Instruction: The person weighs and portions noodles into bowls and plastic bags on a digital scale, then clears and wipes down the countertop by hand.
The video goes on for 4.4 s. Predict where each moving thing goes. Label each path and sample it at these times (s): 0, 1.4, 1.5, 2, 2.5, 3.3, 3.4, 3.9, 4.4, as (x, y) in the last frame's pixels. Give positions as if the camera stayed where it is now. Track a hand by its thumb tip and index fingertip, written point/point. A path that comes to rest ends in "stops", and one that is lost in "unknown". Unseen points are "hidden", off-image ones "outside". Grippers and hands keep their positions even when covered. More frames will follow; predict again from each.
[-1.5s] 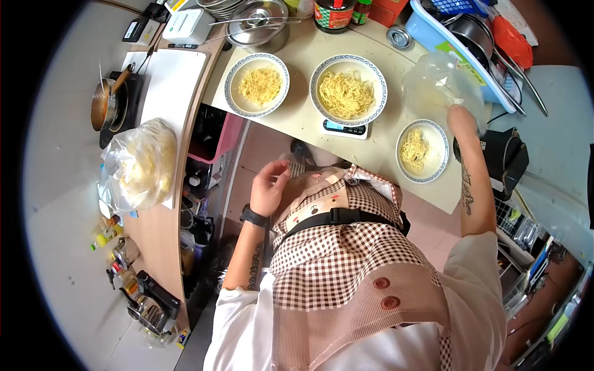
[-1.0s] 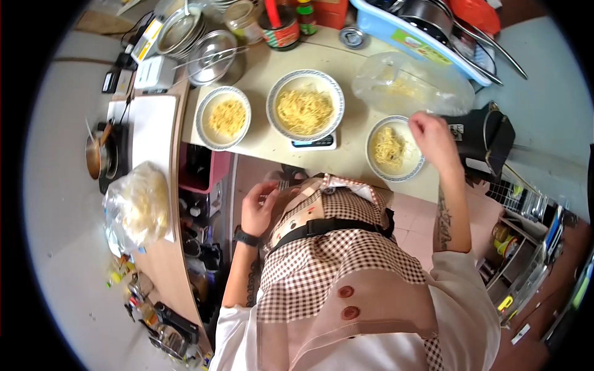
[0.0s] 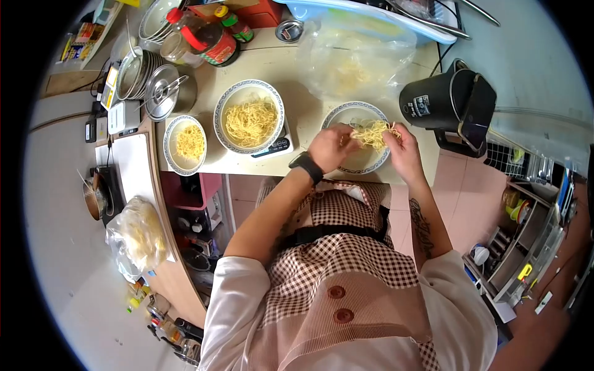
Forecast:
clump of long yellow noodles: (373, 134) (400, 151) (412, 157) (360, 194) (226, 114) hidden hidden hidden hidden
small handful of noodle scraps: hidden (364, 146) (364, 146) (360, 139) (345, 143) stops
left hand: (355, 145)/(352, 134) (349, 148)/(348, 142) (350, 149)/(348, 143) (350, 157)/(349, 147) (232, 228)/(230, 222) (221, 221)/(218, 215) (221, 219)/(218, 212) (225, 217)/(223, 210) (223, 226)/(220, 221)
right hand: (383, 133)/(383, 130) (421, 141)/(418, 132) (441, 150)/(438, 137) unknown

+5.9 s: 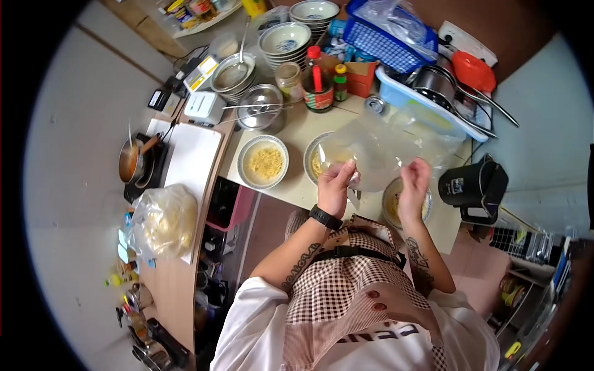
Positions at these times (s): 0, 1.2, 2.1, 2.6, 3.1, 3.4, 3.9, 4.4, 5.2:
small clear plastic bag: (369, 153) (325, 198) (286, 226) (280, 226) (303, 189) (334, 165) (337, 163) (330, 167) (338, 156)
portion of yellow noodles: (320, 161) (320, 161) (321, 165) (333, 162) (300, 188) (333, 167) (330, 161) (329, 167) (331, 156)
left hand: (349, 163)/(354, 169) (298, 206)/(292, 180) (261, 225)/(260, 224) (263, 218)/(261, 208) (318, 215)/(323, 201) (309, 166)/(310, 160) (307, 159)/(307, 148) (307, 156)/(306, 142) (344, 156)/(343, 141)
right hand: (404, 169)/(412, 161) (361, 172)/(357, 178) (321, 173)/(323, 150) (327, 163)/(319, 152) (304, 186)/(294, 182) (350, 151)/(347, 147) (347, 189)/(353, 186) (343, 167)/(344, 169) (351, 148)/(349, 142)

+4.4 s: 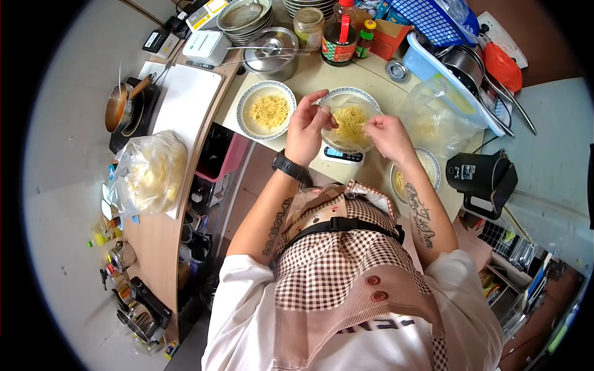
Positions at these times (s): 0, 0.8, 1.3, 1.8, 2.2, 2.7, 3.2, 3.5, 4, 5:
small clear plastic bag: (350, 125) (374, 114) (392, 137) (397, 151) (400, 149) (386, 120) (343, 201) (173, 177) hidden hidden
portion of yellow noodles: (350, 125) (369, 112) (387, 143) (394, 161) (389, 160) (384, 120) (342, 204) (170, 178) hidden hidden
small handful of noodle scraps: (402, 183) (402, 183) (402, 183) (402, 183) (402, 183) (402, 183) (402, 183) (402, 183) (402, 183) (410, 173)
left hand: (327, 109)/(328, 93) (381, 117)/(381, 99) (400, 123)/(414, 109) (397, 142)/(406, 122) (403, 129)/(404, 133) (334, 70)/(337, 77) (347, 204)/(349, 182) (165, 185)/(157, 176) (126, 187)/(116, 182) (337, 162)/(343, 157)
right hand: (364, 128)/(363, 130) (392, 109)/(390, 102) (408, 115)/(396, 115) (408, 124)/(393, 132) (419, 131)/(425, 125) (391, 189)/(393, 182) (345, 202)/(342, 196) (340, 164)/(342, 160) (339, 174)/(339, 168) (416, 171)/(418, 166)

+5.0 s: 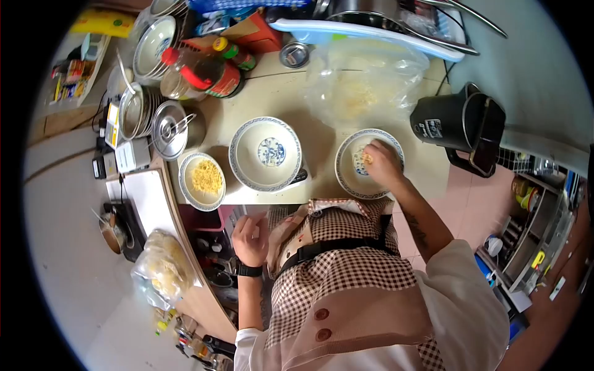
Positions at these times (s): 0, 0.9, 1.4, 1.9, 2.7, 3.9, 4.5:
blue-rimmed ceramic bowl: (265, 154) (265, 154) (309, 152) (400, 179) (279, 195) (149, 48) outside
left hand: (262, 221)/(264, 214) (236, 257)/(235, 254) (242, 224)/(243, 219) (311, 201)/(314, 194) (247, 229)/(259, 198) (134, 72)/(139, 72) (165, 14)/(150, 17)
right hand: (368, 160)/(367, 153) (226, 170)/(224, 152) (344, 156)/(345, 144) (434, 191)/(443, 172) (316, 192)/(312, 186) (410, 214)/(407, 208) (411, 218)/(409, 215)

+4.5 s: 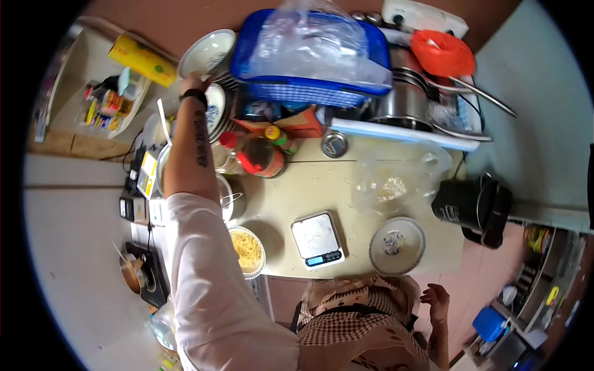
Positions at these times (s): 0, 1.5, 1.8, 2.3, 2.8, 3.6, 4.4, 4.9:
blue-rimmed ceramic bowl: (207, 55) (160, 150) (160, 150) (160, 150) (160, 150) hidden hidden hidden
blue-rimmed ceramic bowl: (397, 246) (214, 270) (218, 267) (228, 270) (226, 280) (193, 59) hidden hidden
left hand: (211, 78)/(195, 76) (237, 301)/(230, 293) (214, 300)/(208, 276) (258, 292)/(233, 271) (264, 290)/(253, 269) (299, 332)/(299, 326) (304, 264)/(298, 252) (315, 274)/(313, 261)
right hand: (431, 289)/(428, 286) (232, 284)/(207, 261) (229, 283)/(218, 254) (243, 285)/(229, 257) (245, 294)/(225, 270) (202, 56)/(200, 59) (329, 257)/(342, 233) (333, 267)/(340, 248)

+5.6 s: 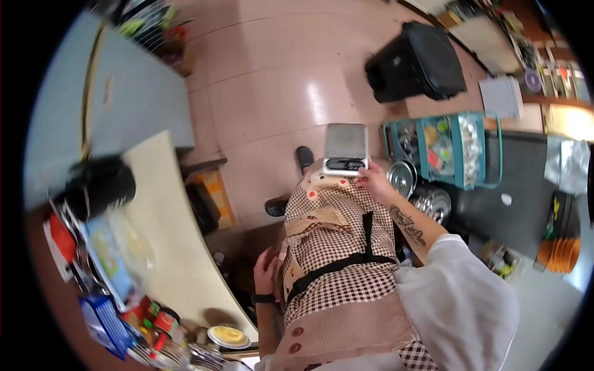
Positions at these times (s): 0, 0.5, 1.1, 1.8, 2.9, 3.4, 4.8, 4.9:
large clear plastic bag with noodle scraps: (132, 246) (132, 246) (132, 246) (132, 246) (242, 286) (302, 292) (269, 306) (268, 305)
digital kitchen scale: (346, 149) (429, 140) (432, 119) hidden hidden hidden hidden hidden
left hand: (275, 258)/(271, 247) (312, 236)/(307, 234) (342, 228)/(335, 231) (121, 300)/(124, 312) outside (317, 341)/(324, 350) (268, 341)/(276, 344) (266, 340)/(272, 343)
right hand: (360, 168)/(357, 165) (427, 150)/(425, 150) (406, 142)/(406, 144) (295, 139)/(294, 139) (231, 298)/(226, 296) (188, 247)/(170, 250) (122, 246)/(112, 238) (131, 256)/(122, 251)

